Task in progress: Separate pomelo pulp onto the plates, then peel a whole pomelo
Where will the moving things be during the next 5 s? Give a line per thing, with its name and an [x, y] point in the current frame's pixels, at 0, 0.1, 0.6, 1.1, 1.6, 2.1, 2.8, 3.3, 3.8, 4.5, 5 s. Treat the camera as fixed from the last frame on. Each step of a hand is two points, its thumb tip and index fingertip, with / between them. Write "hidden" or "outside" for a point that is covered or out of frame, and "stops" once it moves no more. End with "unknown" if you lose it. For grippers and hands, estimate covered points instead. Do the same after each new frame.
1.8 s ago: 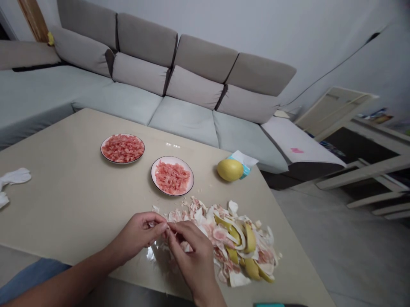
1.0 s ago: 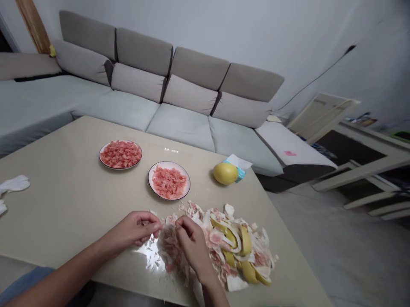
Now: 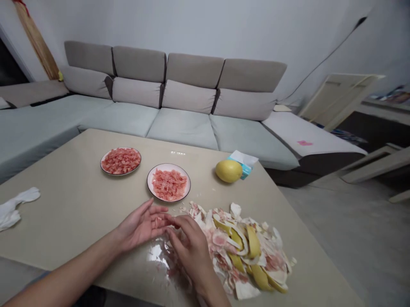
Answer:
small piece of pink pomelo pulp: [167, 225] [161, 232] [153, 233] [157, 234] [160, 243] [159, 245] [160, 242] [158, 238] [160, 243] [155, 231] [157, 238]
left hand: [156, 199]/[167, 209] [151, 206]/[164, 215] [154, 234]/[160, 223] [157, 237]/[158, 232] [159, 246]/[159, 243] [157, 246]/[158, 242] [160, 244]/[158, 239] [158, 241]/[159, 237] [158, 245]/[162, 242] [153, 233]/[156, 231] [154, 239]/[155, 239]
right hand: [172, 231]/[167, 219] [164, 237]/[160, 224] [160, 238]/[157, 236] [162, 242]/[157, 235] [162, 245]/[161, 250] [165, 245]/[161, 249] [167, 243]/[161, 248] [166, 242]/[158, 237] [166, 246]/[159, 248] [178, 231]/[173, 231] [165, 240]/[168, 247]

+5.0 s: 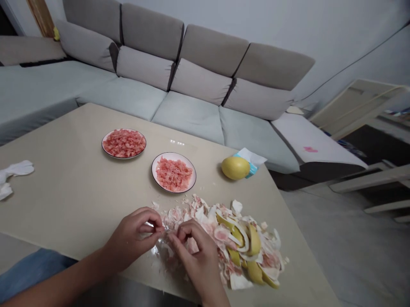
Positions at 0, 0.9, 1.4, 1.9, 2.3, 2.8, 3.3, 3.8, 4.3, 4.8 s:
small piece of pink pomelo pulp: [165, 231] [163, 230] [164, 224] [160, 229] [162, 224] [158, 230] [157, 236] [163, 229] [163, 228] [159, 231]
left hand: [162, 232]/[162, 232] [162, 232]/[160, 225] [161, 225]/[162, 220] [160, 230]/[163, 220] [161, 228]/[160, 238] [154, 233]/[146, 245] [157, 238]/[148, 251] [158, 230]/[162, 227] [159, 231]/[162, 230] [155, 231]/[156, 235]
right hand: [174, 233]/[177, 241] [171, 230]/[169, 230] [177, 205]/[175, 207] [161, 233]/[156, 223] [168, 232]/[165, 224] [164, 238]/[160, 229] [162, 235]/[159, 233] [169, 227]/[163, 233] [166, 234]/[165, 230] [162, 237]/[160, 232]

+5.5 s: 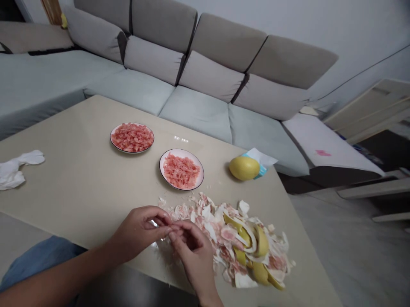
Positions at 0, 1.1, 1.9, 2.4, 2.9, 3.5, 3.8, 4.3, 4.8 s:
small piece of pink pomelo pulp: [173, 229] [175, 226] [172, 224] [170, 226] [173, 224] [174, 224] [174, 225] [171, 225] [184, 167]
left hand: [173, 229]/[172, 227] [173, 231]/[174, 221] [171, 226]/[172, 224] [174, 223]/[170, 222] [172, 219]/[169, 220] [173, 222]/[172, 222] [172, 228]/[172, 226] [174, 224]/[171, 226] [185, 171]/[188, 171]
right hand: [171, 232]/[171, 227] [178, 231]/[175, 225] [173, 227]/[173, 223] [175, 227]/[173, 224] [182, 225]/[178, 222] [178, 226]/[171, 218] [175, 228]/[171, 229] [180, 220]/[178, 223] [190, 211]/[185, 209]

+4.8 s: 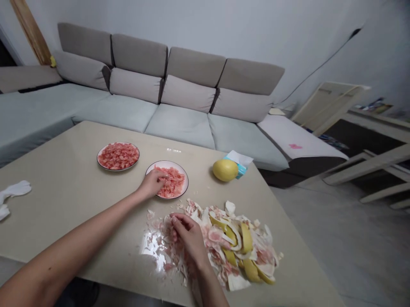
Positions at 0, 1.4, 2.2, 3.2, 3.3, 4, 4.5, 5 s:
left hand: [167, 180]/[170, 181] [153, 225]/[152, 225] [154, 229]/[154, 229] [158, 241]/[159, 230] [158, 242]/[159, 226] [156, 233]/[155, 221] [154, 224]/[158, 226] [152, 223]/[149, 208]
right hand: [173, 217]/[170, 216] [174, 221]/[168, 217] [159, 237]/[155, 230] [175, 232]/[171, 227] [173, 233]/[174, 232] [173, 233]/[171, 225] [165, 228]/[162, 223] [186, 191]/[181, 186]

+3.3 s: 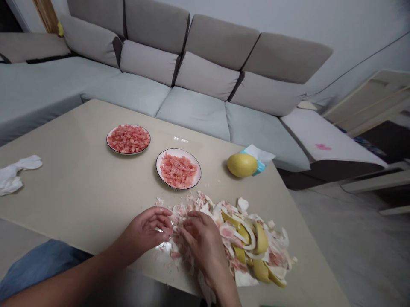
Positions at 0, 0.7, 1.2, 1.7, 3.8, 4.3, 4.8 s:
whole yellow pomelo: [242, 165] [242, 165] [242, 165] [242, 165] [245, 169] [180, 226] [128, 225]
left hand: [170, 234]/[170, 217] [166, 223]/[165, 210] [165, 214]/[168, 216] [161, 212]/[158, 195] unknown
right hand: [184, 225]/[184, 224] [185, 226]/[183, 217] [177, 220]/[173, 214] [201, 183]/[195, 178] [250, 162]/[253, 164] [198, 234]/[195, 204] [143, 240]/[143, 224]

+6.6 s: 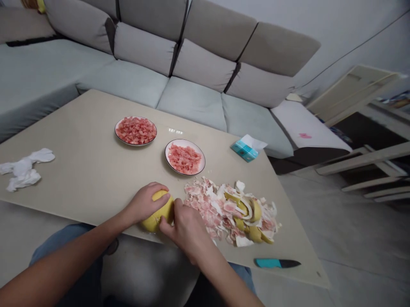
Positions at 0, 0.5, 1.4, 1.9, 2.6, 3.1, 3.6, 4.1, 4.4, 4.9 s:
whole yellow pomelo: [156, 211] [157, 211] [158, 213] [156, 210] [155, 212] [150, 210] [150, 217] [149, 217] stops
small scrap of yellow pomelo rind: hidden hidden hidden hidden hidden hidden hidden hidden [167, 210] [186, 194]
left hand: [168, 194]/[170, 192] [167, 193]/[170, 191] [172, 209]/[176, 199] [168, 196]/[171, 194] [166, 194]/[171, 196] [157, 191]/[164, 193] [158, 200]/[160, 200] [158, 201]/[161, 201] [155, 200]/[158, 201] [154, 203]/[156, 204]
right hand: [166, 217]/[172, 213] [176, 217]/[173, 205] [186, 208]/[180, 220] [199, 206]/[198, 215] [172, 211]/[173, 214] [200, 199]/[201, 213] [185, 211]/[188, 210] [163, 215]/[166, 216] [169, 210]/[172, 223] [195, 203]/[194, 214]

